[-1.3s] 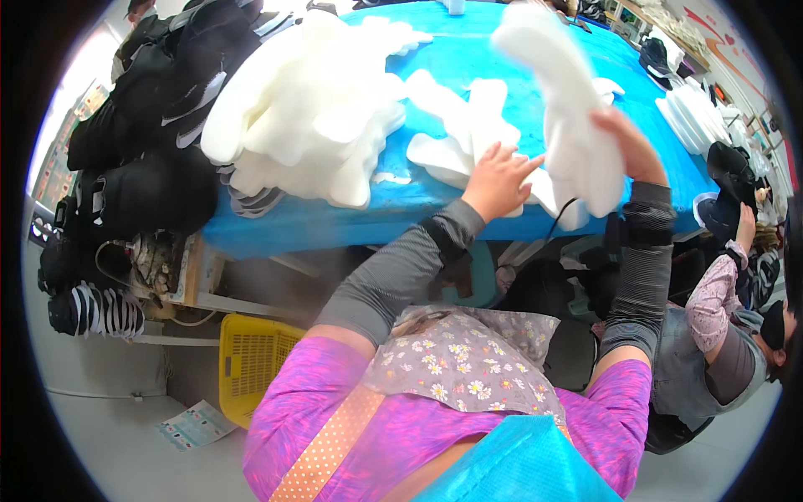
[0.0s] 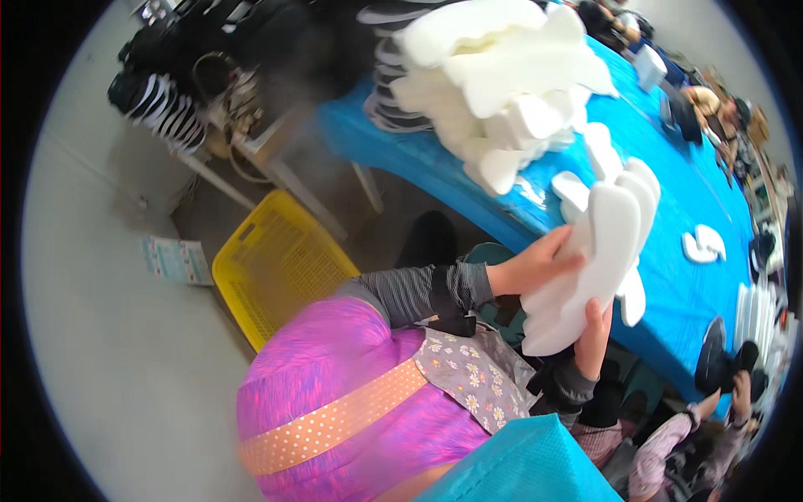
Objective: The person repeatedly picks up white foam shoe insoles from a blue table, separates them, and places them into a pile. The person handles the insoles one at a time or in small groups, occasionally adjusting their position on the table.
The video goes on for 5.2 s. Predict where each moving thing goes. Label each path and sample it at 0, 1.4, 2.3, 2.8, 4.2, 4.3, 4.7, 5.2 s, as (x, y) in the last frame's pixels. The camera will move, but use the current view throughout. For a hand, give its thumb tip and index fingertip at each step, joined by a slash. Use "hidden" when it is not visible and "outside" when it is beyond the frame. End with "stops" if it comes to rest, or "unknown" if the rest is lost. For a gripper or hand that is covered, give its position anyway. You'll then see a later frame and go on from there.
bunch of white foam insoles: (590, 264) (492, 183) (509, 53) (565, 88) (619, 140) stops
bunch of white foam insoles: (647, 224) (647, 224) (618, 292) (620, 275) (533, 51) (496, 56) stops
bunch of white foam insoles: (590, 169) (590, 169) (590, 169) (590, 169) (609, 218) (611, 220) (619, 233) (621, 240)
left hand: (582, 254)/(586, 233) (477, 247)/(493, 212) (553, 80)/(556, 69) (522, 34)/(535, 19) (556, 56)/(567, 9) (592, 99)/(608, 46) (611, 260)/(610, 243) (611, 240)/(618, 230)
right hand: (587, 301)/(597, 271) (532, 333)/(571, 287) (586, 334)/(585, 306) (603, 314)/(594, 278) (594, 234)/(635, 224) (597, 237)/(635, 227) (622, 271)/(646, 265) (615, 296)/(621, 279)

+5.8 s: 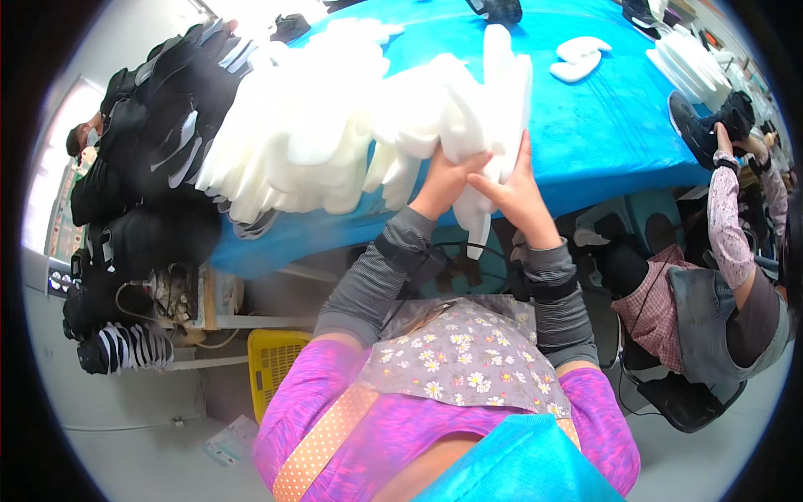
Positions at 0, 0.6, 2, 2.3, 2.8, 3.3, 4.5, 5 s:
bunch of white foam insoles: (487, 125) (454, 137) (448, 136) (484, 124) (505, 121) (511, 132) (456, 131) (473, 188)
left hand: (486, 159)/(476, 132) (467, 138)/(463, 120) (461, 133)/(467, 120) (463, 124)/(466, 107) (516, 201)/(467, 113) (478, 204)/(486, 140) (475, 173)/(421, 110) (441, 194)/(432, 143)
right hand: (473, 178)/(524, 135) (580, 203)/(597, 158) (581, 169)/(589, 128) (512, 182)/(558, 118) (501, 177)/(543, 130) (527, 175)/(546, 144) (453, 232)/(508, 143) (492, 225)/(520, 150)

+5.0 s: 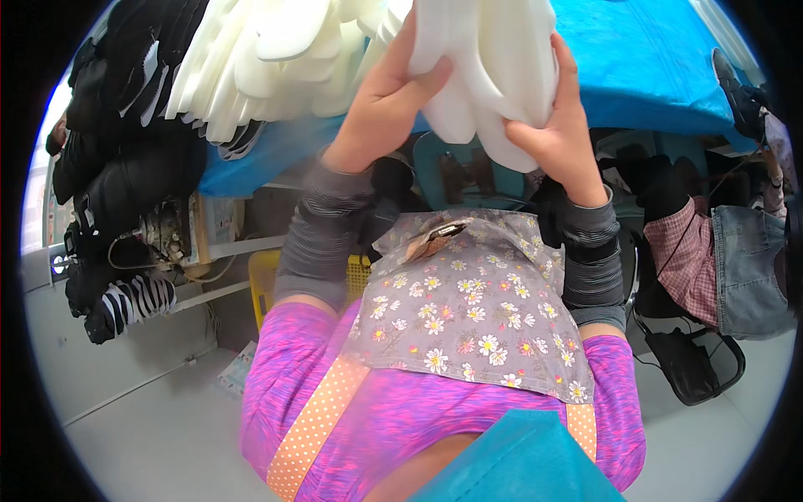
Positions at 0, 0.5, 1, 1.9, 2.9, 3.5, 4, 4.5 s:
bunch of white foam insoles: (487, 69) (645, 35) outside outside (243, 5) stops
left hand: (445, 72)/(431, 14) (296, 51)/(271, 23) (490, 62)/outside (239, 1)/outside (253, 36)/(206, 7) (255, 30)/(212, 7) (248, 9)/outside (458, 112)/(477, 54)
right hand: (512, 118)/(549, 31) (626, 86)/(672, 55) (449, 129)/(515, 28) outside outside outside unknown

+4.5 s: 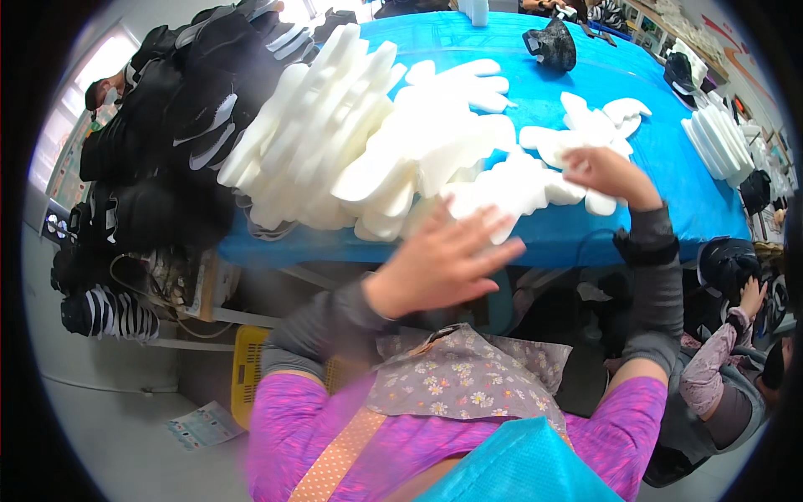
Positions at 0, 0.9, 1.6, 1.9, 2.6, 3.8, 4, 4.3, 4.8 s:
bunch of white foam insoles: (462, 85) (481, 29) (593, 188) (524, 206) (500, 199) (539, 255) (538, 252) (459, 234) (523, 242)
left hand: (486, 277)/(513, 238) (479, 218)/(488, 204) (527, 197)/(523, 164) (521, 226)/(506, 173) (435, 210)/(443, 181) (507, 281)/(488, 175) (490, 251)/(475, 185) (461, 221)/(459, 181) (468, 212)/(469, 183)
right hand: (566, 178)/(564, 161) (498, 58)/(511, 48) (595, 245)/(595, 209) (542, 262)/(514, 240) (568, 279)/(550, 242) (569, 338)/(529, 291) (602, 332)/(566, 285) (587, 295)/(588, 236) (551, 304)/(513, 258)

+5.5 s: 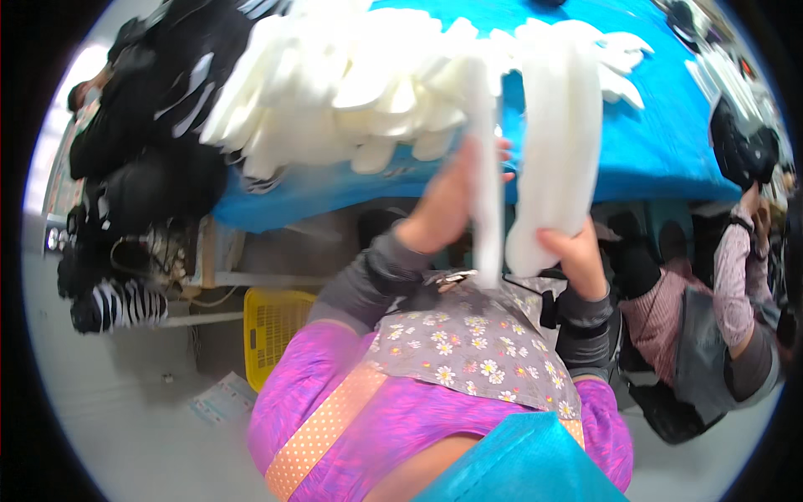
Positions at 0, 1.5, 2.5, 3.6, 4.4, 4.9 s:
bunch of white foam insoles: (612, 73) (584, 60) (561, 157) (521, 160) (509, 158) (519, 151)
bunch of white foam insoles: (552, 144) (244, 42) stops
left hand: (457, 130)/(495, 116) (356, 121)/(360, 79) (513, 206)/(522, 160) (460, 171)/(497, 163) (494, 209)/(493, 171) (477, 209)/(491, 187)
right hand: (541, 231)/(537, 183) (573, 86)/(579, 51) (597, 210)/(590, 191) (525, 230)/(511, 207) (709, 209)/(713, 204) (500, 218)/(493, 170)

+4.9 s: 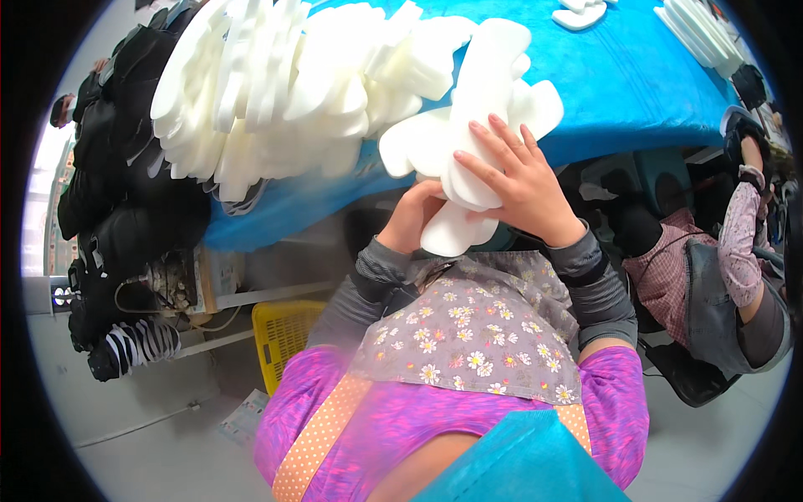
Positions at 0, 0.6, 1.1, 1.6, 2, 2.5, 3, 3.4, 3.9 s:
bunch of white foam insoles: (474, 132) (474, 143) (497, 141) (484, 156) (484, 150) (459, 143) (497, 130) (492, 134) (474, 163)
left hand: (454, 194)/(466, 168) (475, 186)/(469, 156) (488, 198)/(476, 153) (456, 164)/(469, 145) (447, 144)/(477, 136) (440, 158)/(450, 137) (448, 176)/(485, 140) (437, 155)/(468, 139) (426, 149)/(453, 136)
right hand: (479, 200)/(461, 152) (585, 155)/(633, 127) (524, 151)/(563, 115) (534, 213)/(541, 188) (477, 232)/(505, 185) (670, 168)/(710, 169) (485, 179)/(573, 121) (507, 171)/(539, 132) (648, 127)/(677, 132)

